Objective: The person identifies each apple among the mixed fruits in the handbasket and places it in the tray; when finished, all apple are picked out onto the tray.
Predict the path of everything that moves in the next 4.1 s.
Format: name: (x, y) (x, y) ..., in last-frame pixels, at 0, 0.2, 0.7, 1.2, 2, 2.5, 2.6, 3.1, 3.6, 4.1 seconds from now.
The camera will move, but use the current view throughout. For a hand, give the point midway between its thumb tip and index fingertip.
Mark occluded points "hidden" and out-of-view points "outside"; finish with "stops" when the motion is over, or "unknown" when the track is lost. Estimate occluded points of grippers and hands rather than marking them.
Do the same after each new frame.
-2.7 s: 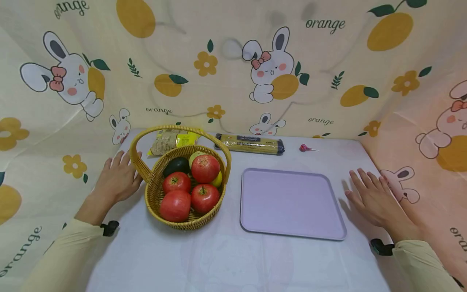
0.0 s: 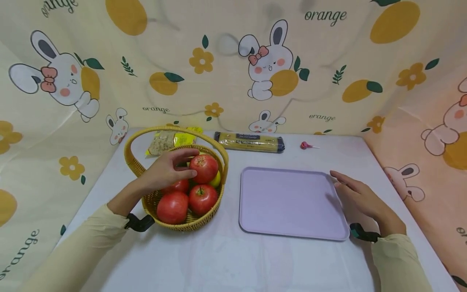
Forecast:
red apple with pale patch: (204, 169) (204, 169) (204, 169) (199, 169) (235, 179) (275, 163) (276, 163) (284, 172) (305, 178) (306, 181)
left hand: (203, 164) (204, 164) (211, 166) (206, 166) (240, 174) (281, 159) (284, 159) (293, 167) (313, 176) (312, 178)

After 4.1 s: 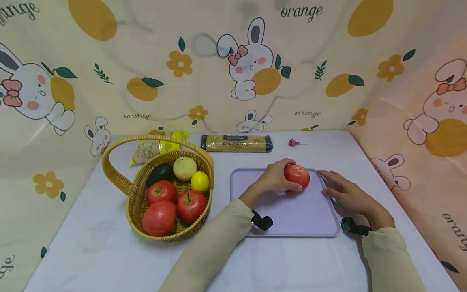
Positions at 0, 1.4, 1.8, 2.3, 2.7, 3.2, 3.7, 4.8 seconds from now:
red apple with upright stem: (191, 206) (191, 206) (191, 206) (191, 205) (191, 203) (187, 190) (216, 198) (277, 174)
left hand: (301, 176) (197, 200) (187, 199) (197, 203) (198, 199) (196, 191) (222, 196) (284, 170)

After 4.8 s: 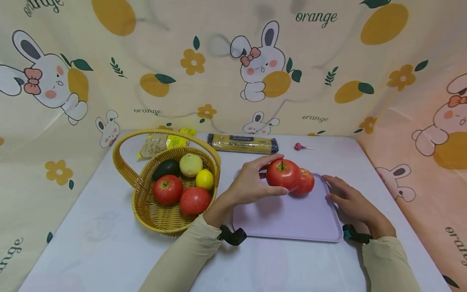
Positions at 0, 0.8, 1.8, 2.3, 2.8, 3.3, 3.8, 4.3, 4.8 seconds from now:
red apple with upright stem: (283, 176) (268, 180) stops
red apple with green calyx: (168, 189) (168, 189) (168, 189) (168, 189) (168, 189) (168, 189) (168, 190) (165, 186) (160, 183)
left hand: (291, 172) (276, 176) (278, 177) (205, 194) (164, 185) (175, 187) (180, 189) (178, 184) (171, 181)

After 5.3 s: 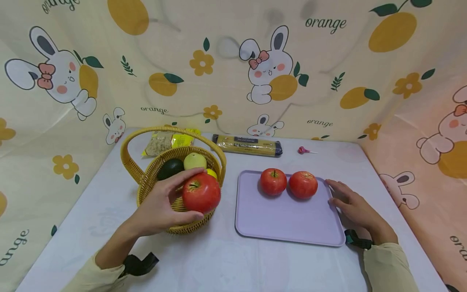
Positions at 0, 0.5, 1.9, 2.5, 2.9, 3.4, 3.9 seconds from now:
red apple with green calyx: (201, 193) (253, 206) (310, 219) stops
left hand: (209, 192) (263, 208) (319, 217) (321, 217) (303, 216) (247, 218) (199, 199)

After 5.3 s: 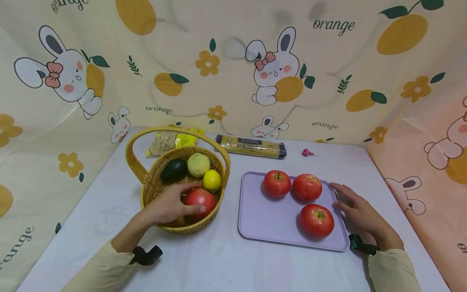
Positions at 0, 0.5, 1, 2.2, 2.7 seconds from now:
pinkish red apple: (201, 203) (196, 195) (207, 196) (263, 213) (273, 217)
left hand: (208, 197) (203, 190) (214, 194) (271, 212) (281, 214)

